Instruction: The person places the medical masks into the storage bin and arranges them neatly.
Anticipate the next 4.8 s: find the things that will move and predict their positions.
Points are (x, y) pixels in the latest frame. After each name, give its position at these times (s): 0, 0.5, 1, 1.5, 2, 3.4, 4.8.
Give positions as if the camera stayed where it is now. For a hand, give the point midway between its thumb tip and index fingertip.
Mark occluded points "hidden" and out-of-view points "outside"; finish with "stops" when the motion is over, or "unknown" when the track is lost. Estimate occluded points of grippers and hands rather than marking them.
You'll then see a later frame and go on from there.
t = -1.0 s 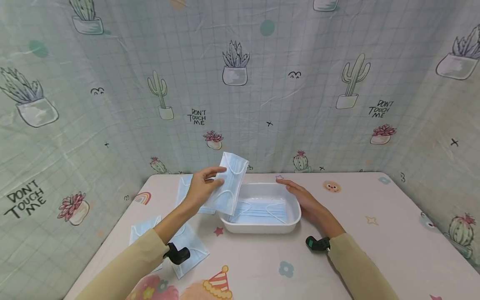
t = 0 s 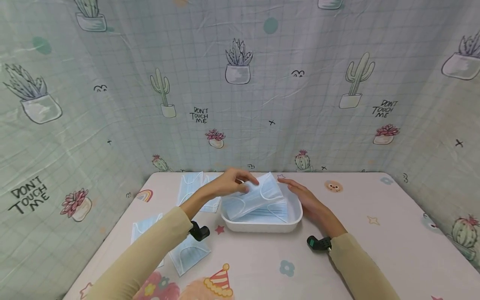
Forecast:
light blue medical mask: (253, 197) (260, 207) stops
light blue medical mask: (144, 229) (144, 229) (144, 229) (144, 229) (144, 229) (144, 229) (157, 220)
left hand: (252, 188) (262, 201) (262, 203) (265, 202) (261, 195) (159, 201) (150, 196)

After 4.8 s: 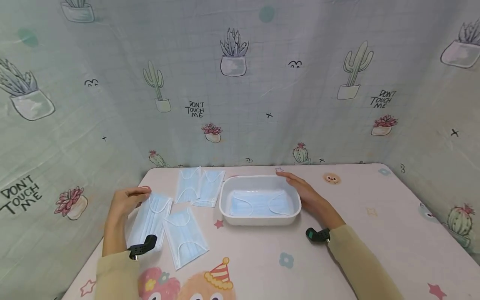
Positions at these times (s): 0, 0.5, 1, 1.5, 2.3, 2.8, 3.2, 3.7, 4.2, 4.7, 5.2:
light blue medical mask: (151, 220) (153, 205) (152, 198) (152, 191) (166, 182) (169, 181) (171, 179) (175, 177) (180, 176) (185, 175) (189, 176)
left hand: (147, 192) (146, 188) (146, 188) (146, 181) (161, 175) (163, 172) (167, 170) (171, 168) (176, 167) (182, 166) (187, 166)

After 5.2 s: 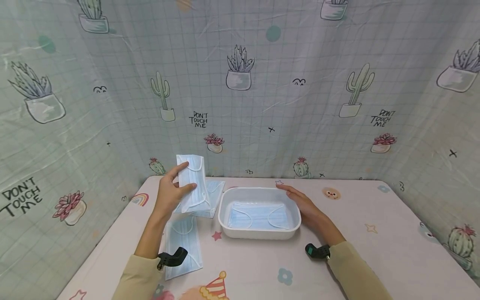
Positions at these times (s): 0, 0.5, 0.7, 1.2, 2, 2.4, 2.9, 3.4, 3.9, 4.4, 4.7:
light blue medical mask: (193, 183) (205, 186) (214, 187) (232, 184) (250, 184) (256, 187) (260, 191) (262, 197) (262, 203) (262, 211) (261, 212)
left hand: (189, 174) (204, 178) (214, 179) (232, 176) (251, 177) (257, 181) (263, 184) (265, 189) (267, 195) (266, 203) (266, 206)

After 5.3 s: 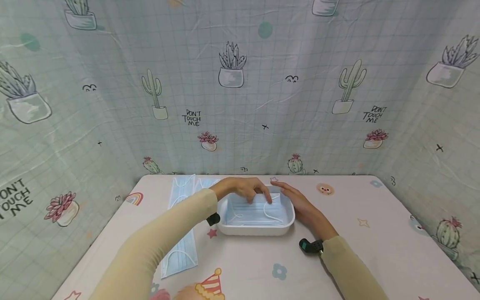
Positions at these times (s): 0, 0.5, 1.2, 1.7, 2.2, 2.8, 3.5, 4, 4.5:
left hand: (259, 203) (259, 201) (257, 202) (255, 200) (254, 201) (252, 203) (252, 203) (247, 188) (199, 171)

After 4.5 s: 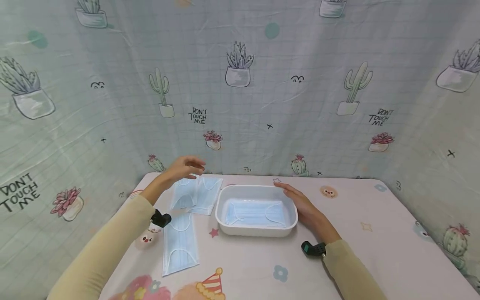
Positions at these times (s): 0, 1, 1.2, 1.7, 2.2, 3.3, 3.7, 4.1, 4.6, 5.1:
light blue medical mask: (185, 193) (185, 190) (183, 190) (177, 191) (175, 191) (176, 187) (175, 185) (178, 184) (182, 182) (188, 180)
left hand: (203, 169) (176, 191) (175, 190) (170, 190) (170, 188) (172, 185) (172, 183) (175, 181) (180, 178) (186, 177)

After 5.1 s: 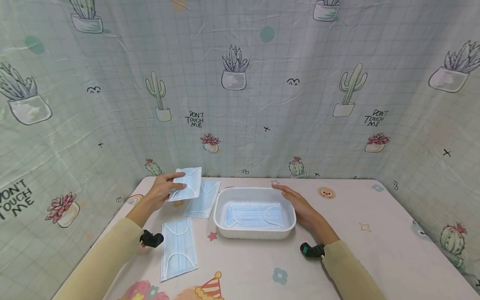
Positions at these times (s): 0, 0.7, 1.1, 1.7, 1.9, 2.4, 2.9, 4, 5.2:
light blue medical mask: (186, 183) (202, 184) (211, 185) (221, 187) (225, 185) (232, 186) (237, 188) (246, 192) (254, 197)
left hand: (183, 180) (199, 180) (208, 181) (217, 183) (221, 181) (229, 181) (234, 183) (246, 187) (253, 192)

